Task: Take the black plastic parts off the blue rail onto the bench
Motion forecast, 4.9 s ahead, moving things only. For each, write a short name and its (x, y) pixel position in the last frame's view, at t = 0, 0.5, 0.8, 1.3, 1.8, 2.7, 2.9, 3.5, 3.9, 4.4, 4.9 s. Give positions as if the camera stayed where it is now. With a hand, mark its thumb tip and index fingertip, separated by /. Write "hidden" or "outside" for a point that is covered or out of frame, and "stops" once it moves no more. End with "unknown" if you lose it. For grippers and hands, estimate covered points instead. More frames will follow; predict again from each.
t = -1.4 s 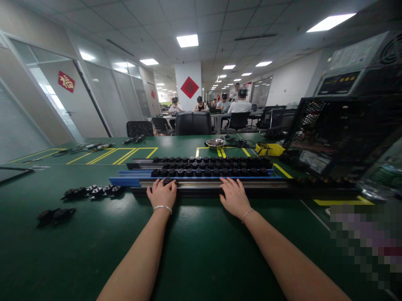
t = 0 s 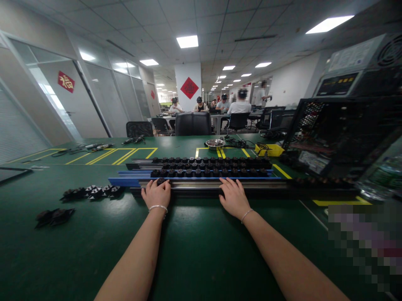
black plastic part: (161, 181) (159, 182) (158, 181) (156, 181) (153, 181) (150, 182) (149, 182) (146, 181) (146, 181) (145, 182) (141, 182)
left hand: (166, 183)/(168, 182) (165, 183)/(167, 182) (164, 183)/(165, 182) (162, 182)/(162, 182) (159, 182)/(159, 181) (155, 183)/(157, 180) (154, 182)/(155, 181) (151, 182)/(152, 181) (152, 181)/(153, 181) (151, 184)/(152, 181) (147, 184)/(148, 180)

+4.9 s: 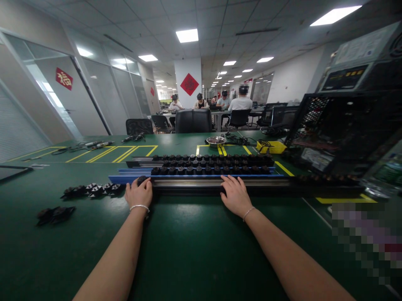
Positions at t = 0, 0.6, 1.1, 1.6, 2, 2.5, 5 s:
black plastic part: (142, 180) (139, 180) (137, 181) (135, 180) (132, 181) (131, 181) hidden
left hand: (148, 182)/(149, 178) (145, 182)/(147, 179) (142, 181)/(145, 179) (140, 181)/(143, 178) (137, 182)/(141, 179) (136, 182)/(140, 179) unknown

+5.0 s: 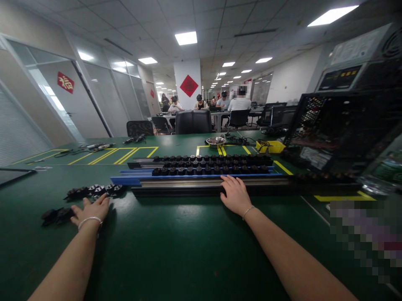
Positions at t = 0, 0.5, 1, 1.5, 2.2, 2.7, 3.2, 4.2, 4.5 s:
black plastic part: hidden hidden hidden hidden (292, 178) (291, 178) (288, 178) (281, 178) (278, 178)
right hand: (223, 192)/(220, 187) (231, 185)/(227, 181) (282, 180)/(293, 170) (283, 181)/(300, 173) (284, 180)/(297, 175) (283, 178)/(294, 175) (281, 178)/(288, 174) (274, 177)/(279, 176) (272, 177)/(276, 176)

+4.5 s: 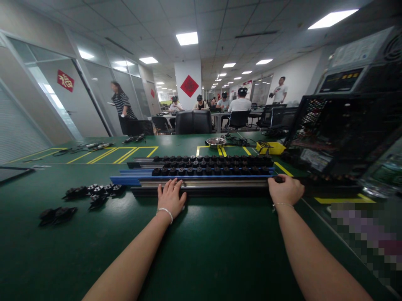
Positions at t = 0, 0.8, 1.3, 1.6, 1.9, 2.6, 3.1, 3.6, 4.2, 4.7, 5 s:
black plastic part: (278, 180) (272, 179) (269, 179) (265, 179) (262, 179) (256, 179) (253, 180) (251, 180) (250, 180) (249, 180) (247, 181)
right hand: (272, 179)/(277, 177) (266, 179)/(273, 178) (264, 179)/(270, 179) (261, 179)/(268, 179) (257, 180)/(265, 179) (253, 180)/(259, 180) (249, 180)/(255, 180) (247, 180)/(252, 180) (247, 179)/(250, 177) (246, 179)/(250, 177) (243, 180)/(247, 177)

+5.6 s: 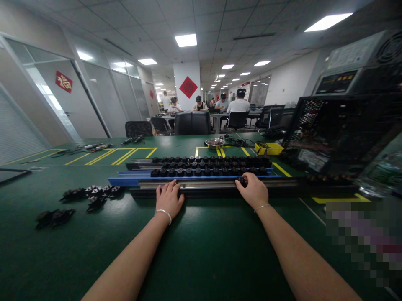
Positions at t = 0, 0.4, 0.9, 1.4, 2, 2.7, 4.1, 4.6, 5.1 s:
black plastic part: (242, 181) (240, 181) (238, 181) (233, 181) (229, 182) (226, 182) (220, 182) (216, 182) (213, 183)
right hand: (239, 181)/(242, 178) (237, 181)/(240, 178) (235, 182)/(237, 179) (234, 184)/(234, 180) (234, 185)/(233, 182) (233, 188)/(230, 186) (229, 192)/(224, 184) (227, 194)/(219, 185) (224, 196)/(216, 186)

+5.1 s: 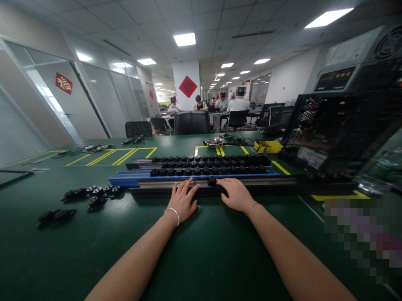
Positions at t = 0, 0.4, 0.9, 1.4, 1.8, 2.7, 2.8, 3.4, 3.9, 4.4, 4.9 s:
black plastic part: (212, 181) (209, 181) (207, 181) (207, 180) (204, 180) (201, 180) (200, 180) (197, 180) (193, 180) (191, 180) (187, 180)
left hand: (195, 201)/(199, 185) (206, 204)/(211, 186) (214, 201)/(214, 181) (214, 199)/(213, 182) (212, 198)/(211, 182) (208, 196)/(207, 181) (207, 195)/(206, 181) (206, 194)/(203, 179) (205, 190)/(199, 180) (200, 187)/(197, 180) (195, 185)/(194, 180)

